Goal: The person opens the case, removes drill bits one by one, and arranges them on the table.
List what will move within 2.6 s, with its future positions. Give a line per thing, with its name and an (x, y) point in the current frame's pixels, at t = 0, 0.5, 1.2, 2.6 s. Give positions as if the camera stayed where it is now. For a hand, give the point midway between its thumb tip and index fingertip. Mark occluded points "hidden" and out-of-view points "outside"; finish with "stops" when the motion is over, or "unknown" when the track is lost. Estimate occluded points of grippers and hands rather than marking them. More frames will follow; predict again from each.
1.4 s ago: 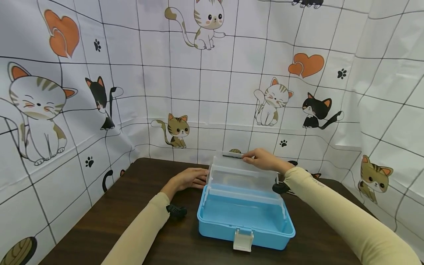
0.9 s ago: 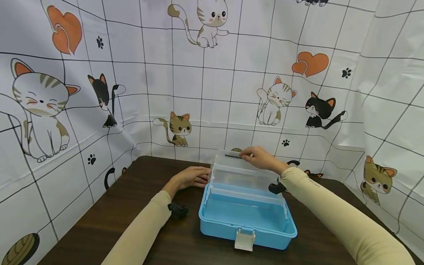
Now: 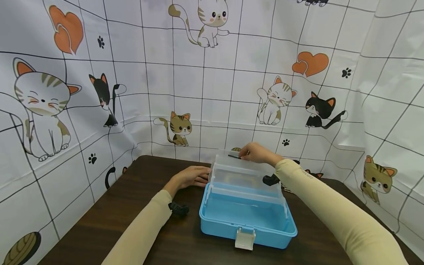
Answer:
dark metal drill bit: (236, 157) (235, 158) (246, 156) (289, 181)
right hand: (238, 158) (237, 158) (249, 156) (292, 180)

